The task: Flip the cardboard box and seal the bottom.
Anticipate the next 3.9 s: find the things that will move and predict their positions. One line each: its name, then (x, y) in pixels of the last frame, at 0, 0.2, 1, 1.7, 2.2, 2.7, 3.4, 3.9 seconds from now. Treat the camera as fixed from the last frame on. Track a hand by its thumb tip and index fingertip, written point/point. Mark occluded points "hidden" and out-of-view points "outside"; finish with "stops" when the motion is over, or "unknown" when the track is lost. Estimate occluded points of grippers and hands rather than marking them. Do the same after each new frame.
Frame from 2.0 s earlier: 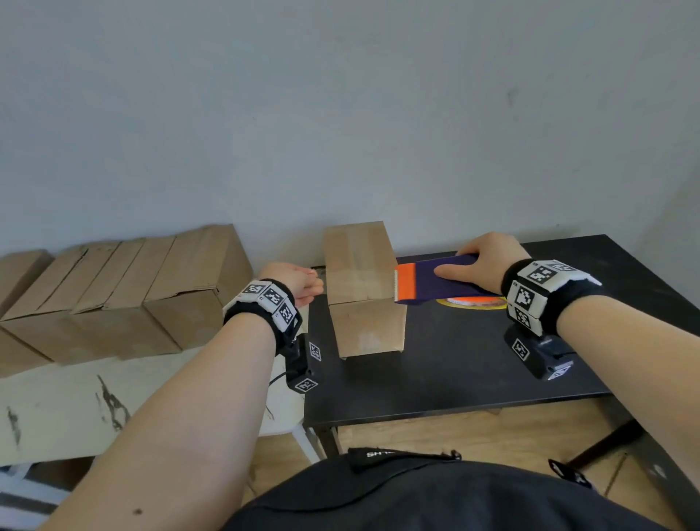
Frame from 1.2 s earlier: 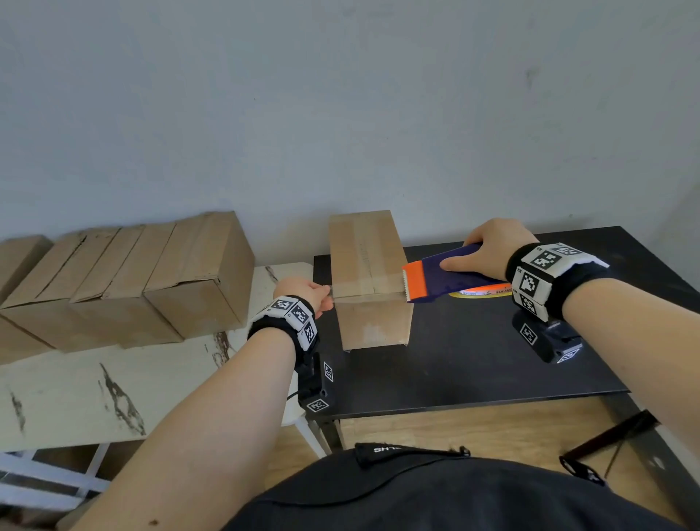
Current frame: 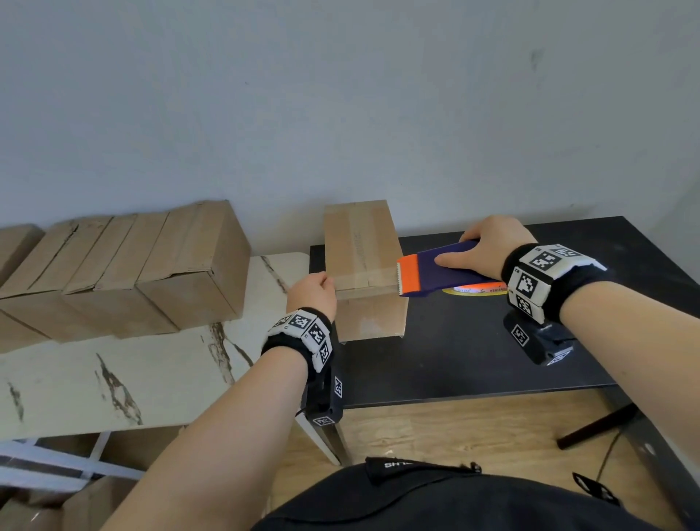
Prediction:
brown cardboard box: (364, 268) (365, 266) (370, 264) (369, 256) stops
purple and orange tape dispenser: (448, 272) (445, 275) (478, 268) (496, 277) (505, 273) (505, 287) (455, 279) (477, 289)
left hand: (325, 274)/(338, 287) (355, 271)/(352, 254) (383, 288)/(360, 259) (427, 271)/(414, 247) (421, 278)/(413, 251) (421, 279)/(418, 255) (417, 290)/(414, 260) (400, 293)/(420, 251)
right hand: (436, 253)/(456, 260) (431, 258)/(450, 265) (456, 252)/(469, 259) (464, 258)/(480, 269) (482, 258)/(492, 268) (478, 272)/(496, 281) (438, 252)/(446, 259) (450, 283)/(466, 283)

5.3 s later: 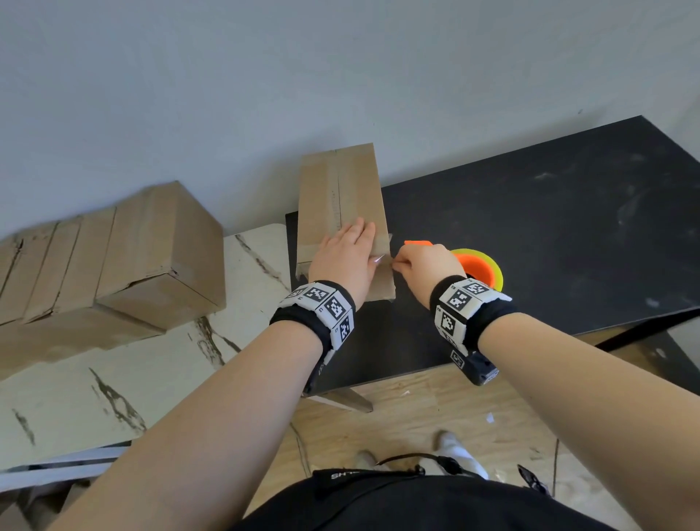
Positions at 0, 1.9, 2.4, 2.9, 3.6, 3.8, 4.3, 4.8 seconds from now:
left hand: (376, 251)/(369, 217) (374, 257)/(370, 217) (282, 253)/(283, 235) (305, 266)/(307, 268) (310, 258)/(298, 238) (312, 267)/(305, 243) (319, 260)/(312, 229) (329, 257)/(323, 237)

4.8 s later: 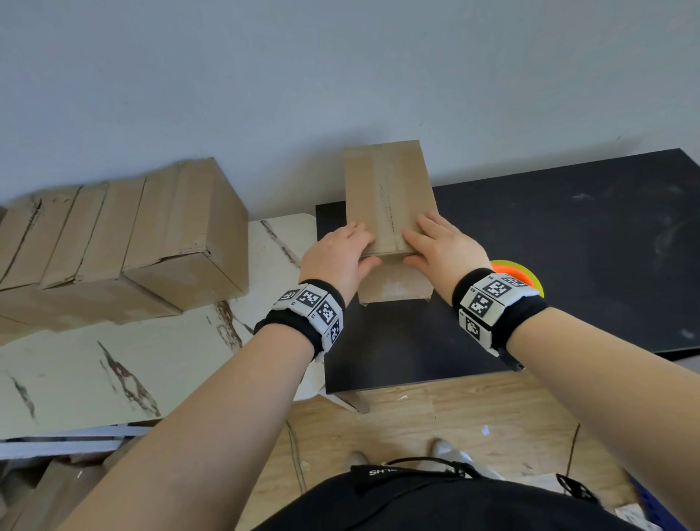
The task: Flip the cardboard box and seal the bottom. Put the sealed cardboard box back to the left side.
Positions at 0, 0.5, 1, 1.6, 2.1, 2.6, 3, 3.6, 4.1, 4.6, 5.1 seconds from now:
brown cardboard box: (390, 220) (391, 222) (379, 232) (336, 256) (334, 265) (307, 250) (268, 235) (245, 224) (257, 239) stops
brown cardboard box: (187, 235) (187, 235) (187, 235) (187, 235) (187, 235) (187, 235) (187, 235) (187, 235) (192, 228) (191, 226) (160, 195)
left hand: (379, 253)/(372, 232) (366, 256)/(371, 230) (352, 247)/(348, 235) (292, 220)/(271, 194) (264, 220)/(275, 232) (291, 252)/(271, 241) (246, 253)/(231, 232) (213, 251)/(201, 218) (159, 263)/(141, 227) (145, 248)/(124, 221) (95, 208)/(80, 186)
right hand: (405, 255)/(404, 231) (421, 252)/(408, 223) (431, 258)/(420, 221) (366, 270)/(371, 222) (369, 256)/(391, 211) (357, 237)/(367, 252) (300, 247)/(309, 237) (283, 238)/(299, 229) (182, 264)/(191, 227) (178, 241)/(178, 212) (154, 216)/(153, 179)

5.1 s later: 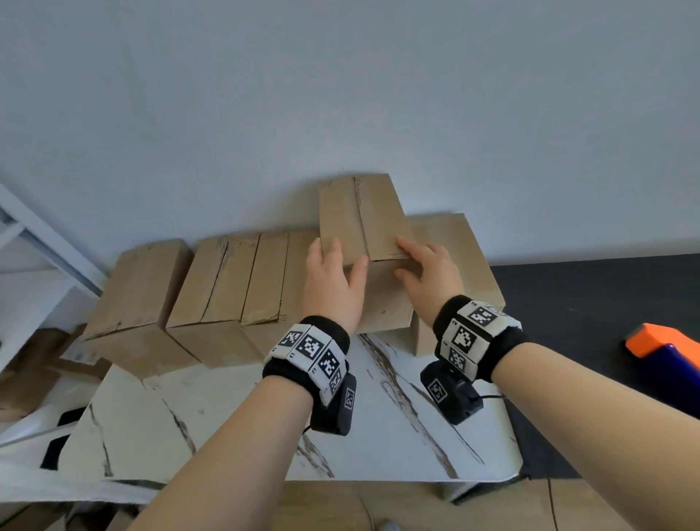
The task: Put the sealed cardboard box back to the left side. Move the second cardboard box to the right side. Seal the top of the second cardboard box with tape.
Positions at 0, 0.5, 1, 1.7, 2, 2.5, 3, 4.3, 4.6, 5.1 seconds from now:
brown cardboard box: (366, 247) (496, 194) outside (639, 376) (628, 380) (630, 373) (640, 358) (647, 377) stops
purple and orange tape dispenser: (669, 359) (669, 359) (669, 359) (669, 359) (669, 359) (690, 368) outside (655, 304) outside outside
left hand: (360, 255)/(334, 235) (514, 247)/(488, 204) outside/(649, 277) (634, 393)/(531, 299) (655, 401)/(546, 320) outside/(652, 337) outside/(649, 324) (621, 311)/(625, 302) (546, 278)/(532, 276) (527, 308)/(508, 287)
right hand: (399, 267)/(398, 234) (578, 235)/(578, 199) outside outside outside outside outside outside outside outside

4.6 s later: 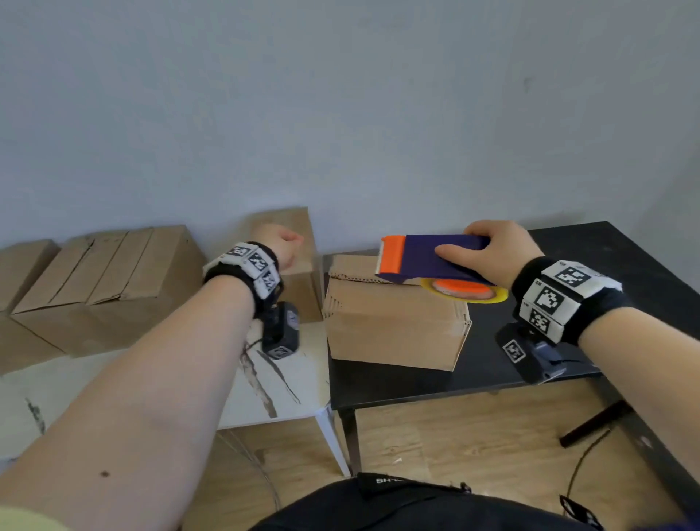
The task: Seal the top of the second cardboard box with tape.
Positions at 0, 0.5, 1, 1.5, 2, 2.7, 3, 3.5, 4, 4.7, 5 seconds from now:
purple and orange tape dispenser: (437, 263) (430, 264) (414, 260) (410, 264) (415, 265) (428, 257) (442, 256) (462, 256) (528, 266) (530, 266) (534, 267)
left hand: (304, 241)/(305, 243) (308, 269)/(302, 256) (322, 276)/(312, 264) (323, 283)/(325, 292) (337, 267)/(339, 261) (396, 292)/(383, 265) (421, 310)/(390, 271) (425, 319)/(394, 271) (423, 317)/(393, 271) (468, 329)/(428, 275) (482, 318)/(430, 273)
right hand: (436, 245)/(458, 256) (430, 245)/(454, 250) (423, 249)/(445, 252) (424, 253)/(443, 258) (427, 254)/(447, 258) (425, 272)/(441, 231) (462, 269)/(459, 222) (485, 264)/(465, 224) (540, 278)/(518, 235) (526, 272)/(511, 231) (529, 273)/(515, 232)

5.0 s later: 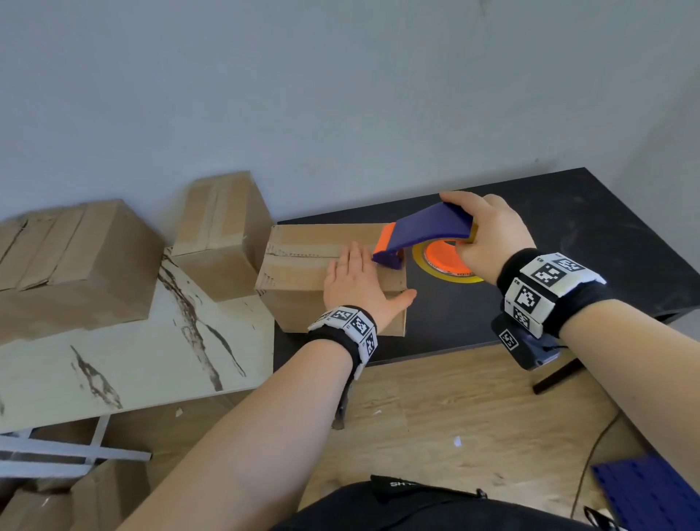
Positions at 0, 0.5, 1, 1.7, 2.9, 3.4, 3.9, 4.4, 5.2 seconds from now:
brown cardboard box: (332, 278) (336, 274) (345, 260) (346, 247) (347, 239) (346, 234) (353, 233) (346, 234) (337, 239)
purple and orange tape dispenser: (430, 239) (437, 247) (448, 259) (448, 275) (431, 278) (435, 290) (440, 278) (428, 250) (375, 260)
left hand: (413, 288)/(364, 241) (409, 293)/(378, 252) (390, 285)/(382, 243) (379, 265)/(390, 228) (391, 247)/(386, 226) (390, 252)/(385, 224) (376, 253)/(386, 228) (340, 224)/(345, 210) (318, 254)/(324, 247)
right hand: (458, 238)/(445, 192) (456, 255)/(456, 203) (464, 275)/(467, 221) (448, 291)/(467, 234) (420, 279)/(426, 258) (421, 297)/(430, 270) (425, 288)/(440, 255) (436, 229)/(440, 213) (376, 238)/(381, 218)

